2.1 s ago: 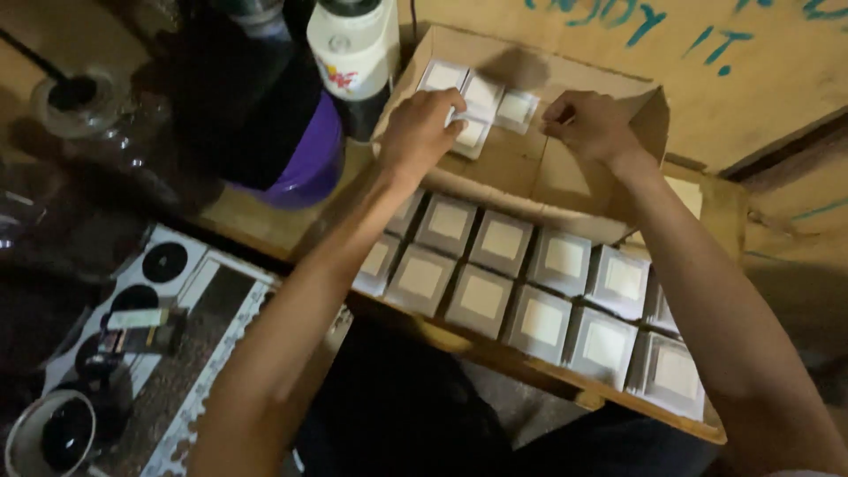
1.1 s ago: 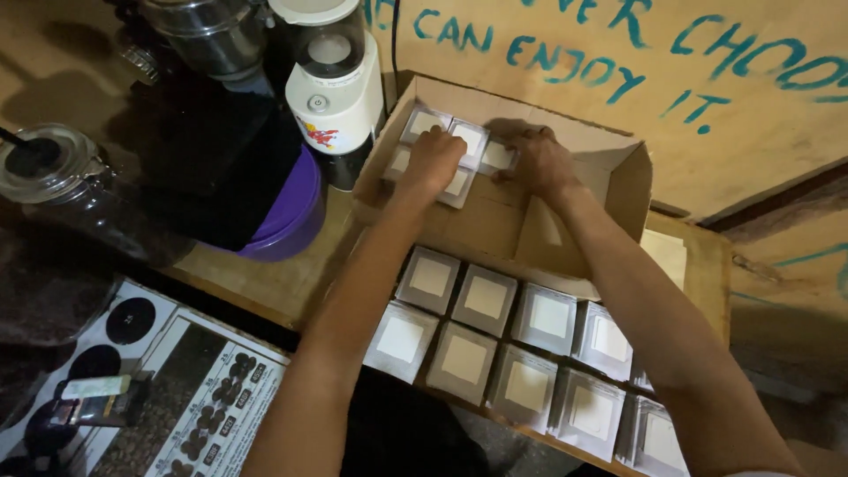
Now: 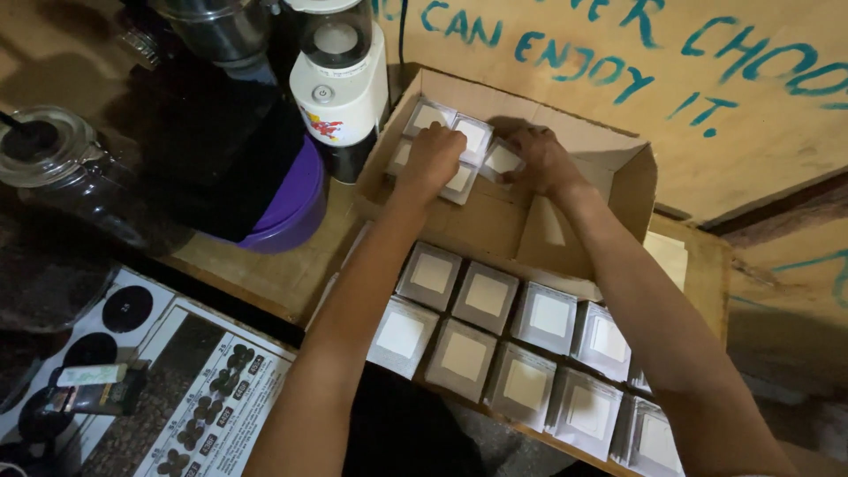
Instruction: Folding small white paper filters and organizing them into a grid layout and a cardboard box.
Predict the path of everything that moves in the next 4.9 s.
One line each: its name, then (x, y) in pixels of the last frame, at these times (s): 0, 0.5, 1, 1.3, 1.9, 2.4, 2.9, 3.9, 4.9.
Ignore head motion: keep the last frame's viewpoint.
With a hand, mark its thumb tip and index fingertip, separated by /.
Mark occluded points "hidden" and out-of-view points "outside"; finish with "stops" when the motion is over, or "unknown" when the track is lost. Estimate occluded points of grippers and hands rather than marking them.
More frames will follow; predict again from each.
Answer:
white paper filter packet: (502, 160) (507, 171) (519, 184) (527, 206) (532, 215) (522, 215) (516, 189) (561, 166) (540, 180)
left hand: (446, 156)/(450, 160) (453, 154)/(459, 154) (524, 171)/(509, 167) (527, 205)/(522, 186) (530, 211)/(528, 196) (542, 195)/(533, 183) (517, 161)/(511, 157) (535, 221)/(519, 218) (534, 182)/(532, 160)
right hand: (495, 183)/(510, 143) (507, 170)/(513, 155) (522, 178)/(527, 171) (542, 192)/(539, 182) (540, 201)/(539, 195) (537, 206)/(538, 203) (551, 182)/(549, 188) (575, 163)/(581, 178) (535, 217)/(530, 208)

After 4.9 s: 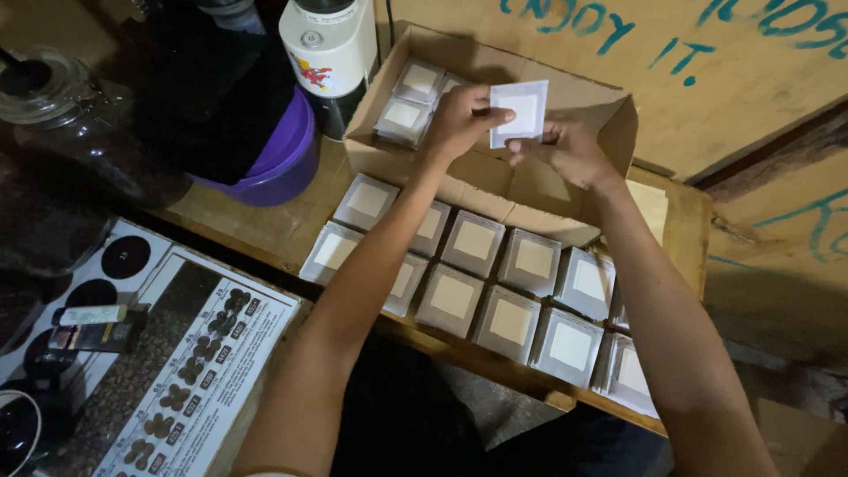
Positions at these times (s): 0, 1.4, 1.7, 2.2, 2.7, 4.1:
white paper filter packet: (518, 114) (533, 109) (519, 123) (519, 136) (525, 145) (520, 132)
left hand: (511, 114)/(510, 95) (513, 167)/(505, 161) (509, 127)/(502, 128) (505, 140)/(516, 123) (524, 140)/(516, 132) (511, 122)/(503, 122)
right hand: (513, 148)/(509, 142) (537, 113)/(554, 127) (531, 121)/(527, 120) (518, 146)/(524, 114) (511, 149)/(530, 137) (518, 139)/(523, 119)

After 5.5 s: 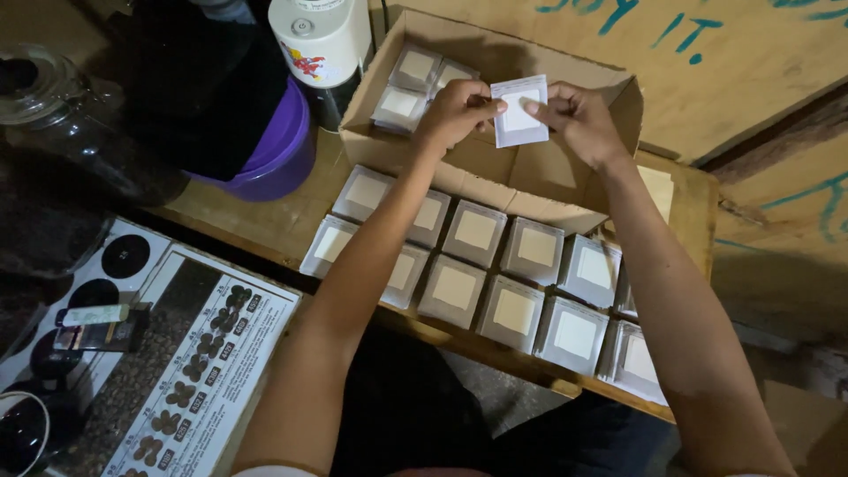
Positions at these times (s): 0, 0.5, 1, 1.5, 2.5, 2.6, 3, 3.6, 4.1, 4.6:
white paper filter packet: (519, 110) (523, 109) (527, 90) (536, 129) (469, 279) (466, 282) (459, 285) stops
left hand: (504, 106)/(499, 109) (505, 127)/(503, 109) (505, 102)/(493, 101) (518, 143)/(507, 115) (447, 280)/(443, 247) (440, 285)/(440, 253) (429, 292)/(438, 270) (429, 267)/(435, 260) (391, 127)/(408, 115) (389, 100)/(401, 93)
right hand: (527, 111)/(525, 103) (534, 99)/(542, 111) (543, 93)/(558, 108) (536, 158)/(544, 151) (496, 297)/(502, 280) (492, 300)/(495, 284) (473, 298)/(481, 285) (496, 282)/(501, 267) (527, 161)/(530, 155) (476, 130)/(479, 122)

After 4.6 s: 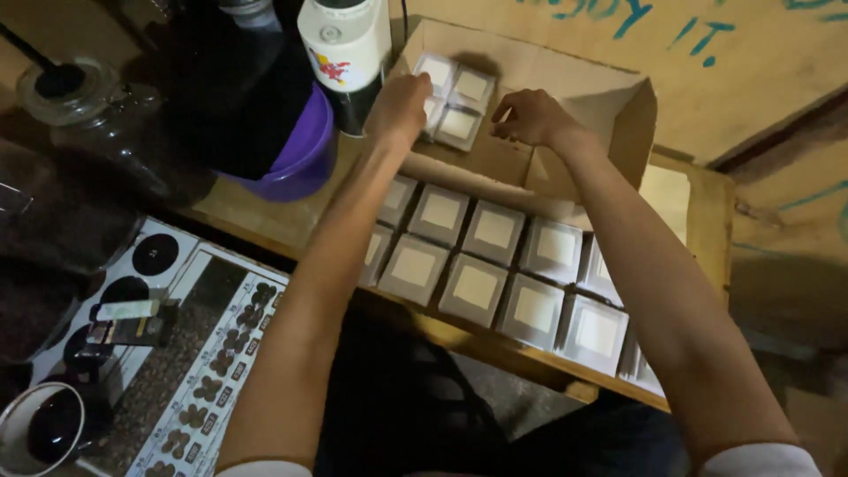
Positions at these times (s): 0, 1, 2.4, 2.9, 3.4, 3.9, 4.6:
white paper filter packet: (472, 87) (472, 87) (491, 81) (521, 119) (526, 125) (521, 133) (518, 139)
left hand: (409, 104)/(421, 98) (420, 123)/(423, 119) (422, 115)/(418, 108) (510, 93)/(499, 103) (525, 117)/(515, 101) (522, 109)/(518, 106) (528, 108)/(518, 108)
right hand: (494, 132)/(497, 125) (465, 101)/(468, 89) (486, 76)/(494, 72) (518, 130)/(518, 111) (530, 111)/(529, 106) (530, 113)/(530, 108) (524, 119)/(526, 115)

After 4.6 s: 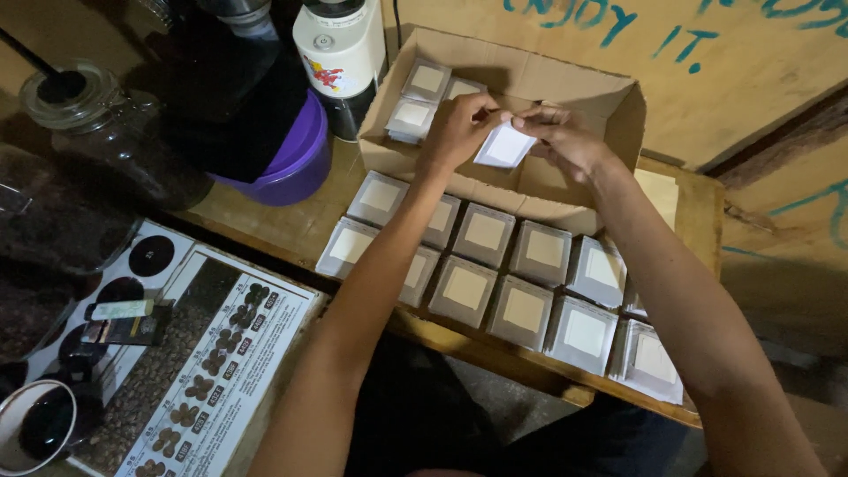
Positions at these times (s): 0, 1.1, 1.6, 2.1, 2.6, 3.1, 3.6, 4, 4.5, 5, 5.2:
white paper filter packet: (505, 144) (512, 115) (525, 100) (496, 107) (495, 115) (494, 115) (523, 97) (510, 131) (511, 145) (512, 127) (513, 132)
left hand: (512, 114)/(503, 114) (508, 122)/(490, 128) (496, 103)/(494, 134) (493, 101)/(482, 115) (492, 104)/(491, 103) (493, 107)/(494, 108) (503, 117)/(489, 104) (505, 130)/(487, 138) (506, 148)/(499, 147) (504, 127)/(492, 135) (506, 131)/(500, 131)
right hand: (509, 124)/(512, 121) (516, 115)/(513, 114) (526, 107)/(521, 105) (486, 151)/(486, 149) (504, 117)/(499, 127) (513, 115)/(506, 121) (525, 103)/(541, 120) (534, 92)/(523, 107) (508, 116)/(508, 117) (527, 97)/(528, 112) (518, 108)/(519, 110)

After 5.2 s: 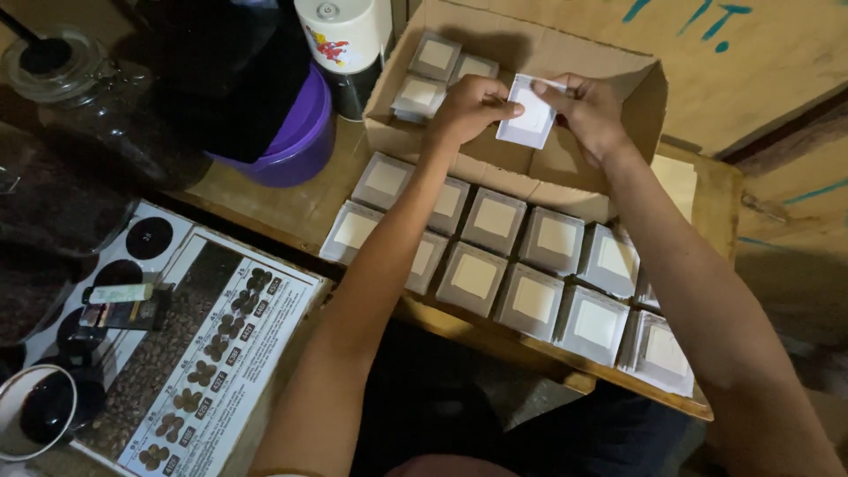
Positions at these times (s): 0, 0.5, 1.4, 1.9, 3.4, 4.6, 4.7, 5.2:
white paper filter packet: (530, 111) (539, 68) (521, 82) (519, 90) (510, 84) (525, 86) (526, 86) (586, 77)
left hand: (522, 110)/(516, 110) (519, 119)/(515, 112) (507, 78)/(496, 71) (530, 103)/(517, 107) (517, 99)/(501, 65) (519, 90)/(513, 93) (517, 83)/(507, 95) (560, 89)/(546, 96)
right hand: (537, 85)/(537, 87) (533, 84)/(534, 91) (521, 92)/(532, 98) (528, 114)/(531, 99) (521, 106)/(528, 78) (535, 91)/(543, 80) (534, 102)/(541, 84) (593, 99)/(604, 92)

